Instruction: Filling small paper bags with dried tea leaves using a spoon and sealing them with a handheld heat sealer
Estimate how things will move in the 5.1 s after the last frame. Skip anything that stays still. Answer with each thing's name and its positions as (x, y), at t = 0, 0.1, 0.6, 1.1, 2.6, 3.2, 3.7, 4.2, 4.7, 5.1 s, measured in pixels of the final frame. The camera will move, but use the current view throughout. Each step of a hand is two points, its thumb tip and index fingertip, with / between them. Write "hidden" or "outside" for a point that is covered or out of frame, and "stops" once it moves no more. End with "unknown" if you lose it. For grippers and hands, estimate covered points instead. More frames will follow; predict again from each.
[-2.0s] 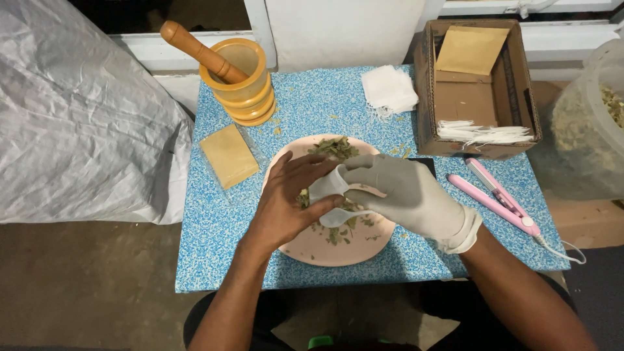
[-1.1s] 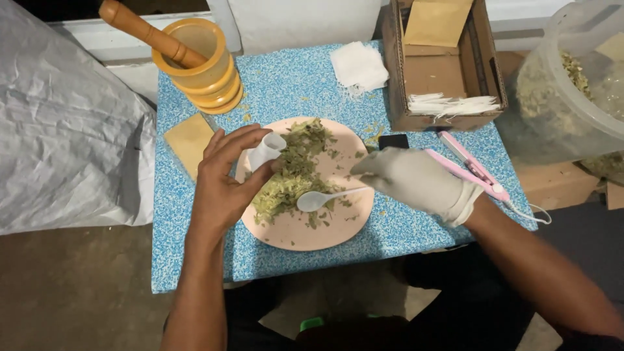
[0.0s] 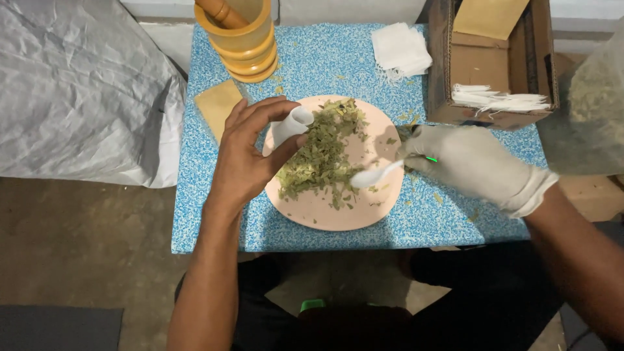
small white paper tea bag: (292, 126) (292, 126) (296, 129) (296, 128) (296, 131) (296, 130) (296, 129) (300, 142) (306, 150) (304, 151)
white plastic spoon: (376, 175) (388, 186) (372, 197) (403, 179) (373, 178) (356, 160) (379, 140) (349, 150) (375, 138) (381, 131)
left hand: (307, 140)/(299, 111) (307, 141)/(299, 113) (311, 143)/(303, 114) (311, 142)/(303, 112) (312, 145)/(307, 117) (312, 143)/(306, 115) (312, 144)/(305, 118) (315, 154)/(312, 122) (315, 163)/(318, 129) (315, 164)/(319, 130)
right hand: (408, 167)/(401, 159) (417, 175)/(411, 168) (398, 194)/(396, 190) (437, 168)/(431, 163) (397, 174)/(399, 170) (380, 159)/(373, 152) (409, 126)/(403, 133) (372, 143)/(363, 141) (403, 134)/(396, 131) (413, 126)/(403, 121)

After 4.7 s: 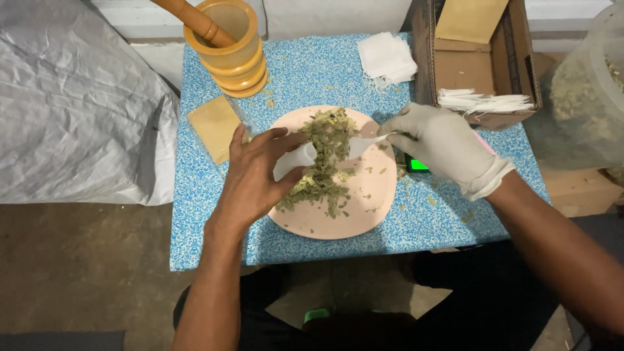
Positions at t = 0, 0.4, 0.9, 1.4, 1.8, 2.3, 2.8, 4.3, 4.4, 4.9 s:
small white paper tea bag: (295, 160) (294, 162) (286, 150) (284, 152) (281, 150) (278, 150) (278, 149) (276, 149) (277, 150) (281, 162)
white plastic spoon: (363, 144) (367, 137) (354, 187) (353, 185) (356, 175) (357, 159) (355, 157) (344, 175) (343, 173) (365, 151)
left hand: (305, 173)/(306, 139) (305, 174)/(307, 140) (300, 167)/(295, 127) (297, 166)/(293, 127) (293, 168)/(290, 130) (293, 168)/(288, 130) (289, 166)/(285, 129) (288, 166)/(284, 127) (288, 168)/(285, 128) (295, 176)/(297, 141)
right hand: (391, 139)/(384, 136) (399, 131)/(389, 127) (365, 180)/(360, 177) (371, 176)/(379, 178) (379, 167)/(385, 169) (382, 156)/(389, 156) (385, 156)/(386, 155) (355, 173)/(375, 174) (356, 170)/(374, 170) (395, 139)/(399, 146)

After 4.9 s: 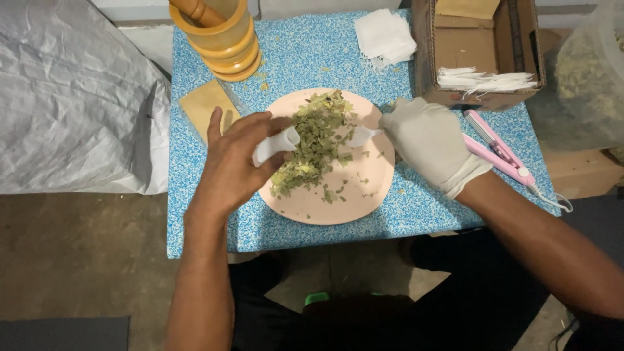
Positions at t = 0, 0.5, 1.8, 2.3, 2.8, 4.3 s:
small white paper tea bag: (276, 145) (296, 150) (311, 170) (312, 168) (313, 166) (314, 158)
white plastic spoon: (364, 135) (347, 144) (348, 143) (340, 140) (337, 100) (377, 67)
left hand: (291, 160)/(293, 123) (297, 157)/(306, 136) (326, 181)/(314, 138) (327, 175)/(312, 136) (328, 175)/(310, 133) (323, 169)/(310, 129)
right hand: (394, 121)/(398, 129) (367, 144)/(369, 135) (368, 114)/(386, 131) (406, 105)/(396, 132) (372, 106)/(372, 98) (358, 113)/(353, 102)

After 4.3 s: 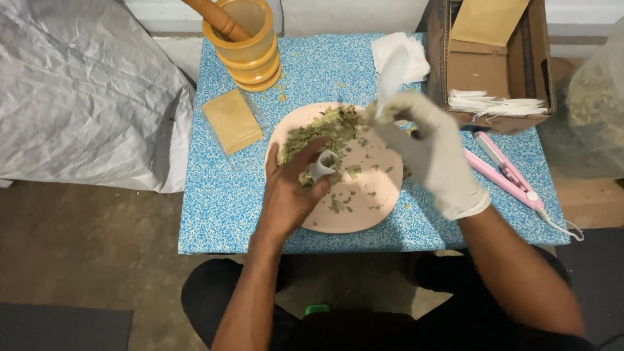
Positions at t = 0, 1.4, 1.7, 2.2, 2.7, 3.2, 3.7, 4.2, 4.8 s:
small white paper tea bag: (324, 166) (292, 160) (294, 161) (312, 168) (304, 164) (294, 159) (297, 160) (310, 165) (311, 166)
white plastic spoon: (389, 84) (349, 164) (354, 152) (346, 136) (338, 128) (353, 177) (351, 163) (359, 136) (337, 137)
left hand: (332, 177)/(322, 138) (303, 171)/(293, 133) (309, 175)/(297, 135) (324, 181)/(310, 136) (317, 177)/(298, 130) (306, 170)/(289, 124) (310, 173)/(296, 129) (323, 179)/(309, 132) (322, 179)/(306, 129)
right hand: (368, 126)/(364, 115) (376, 160)/(368, 154) (386, 145)/(376, 141) (380, 119)/(371, 121) (391, 111)/(366, 118) (375, 169)/(373, 169) (374, 160)/(367, 155) (393, 131)/(379, 125) (374, 132)/(360, 124)

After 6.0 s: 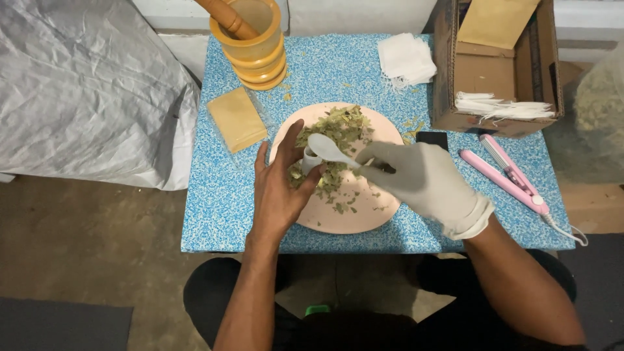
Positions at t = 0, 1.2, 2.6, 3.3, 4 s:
small white paper tea bag: (310, 161) (323, 155) (333, 156) (341, 151) (330, 150)
white plastic spoon: (333, 153) hidden (352, 181) stops
left hand: (323, 171)/(300, 123) (336, 165)/(307, 122) (317, 156)/(321, 147) (321, 153)/(324, 141) (314, 151)/(319, 146)
right hand: (365, 167)/(360, 164) (330, 165)/(341, 153) (354, 145)/(351, 139) (361, 145)/(359, 141) (348, 159)/(345, 148)

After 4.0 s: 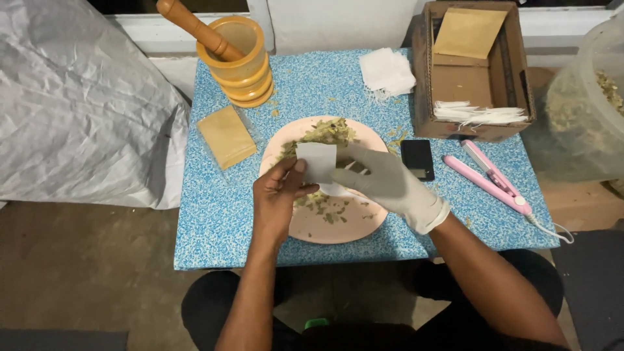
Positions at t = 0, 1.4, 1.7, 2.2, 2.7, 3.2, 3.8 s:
small white paper tea bag: (316, 163) (320, 166) (320, 167) (322, 171) (283, 156) (266, 153) (265, 159)
white plastic spoon: (340, 192) (340, 192) (340, 192) (340, 192) (340, 192) (341, 188) (345, 217)
left hand: (301, 164)/(305, 159) (337, 185)/(305, 146) (334, 180)/(306, 147) (338, 184)/(310, 151) (296, 163)/(283, 145) (273, 156)/(269, 138) (286, 167)/(265, 141)
right hand: (332, 170)/(330, 160) (328, 181)/(335, 178) (329, 177)/(333, 175) (331, 177)/(344, 188) (343, 179)/(352, 172) (365, 198)/(375, 190) (377, 207)/(380, 209)

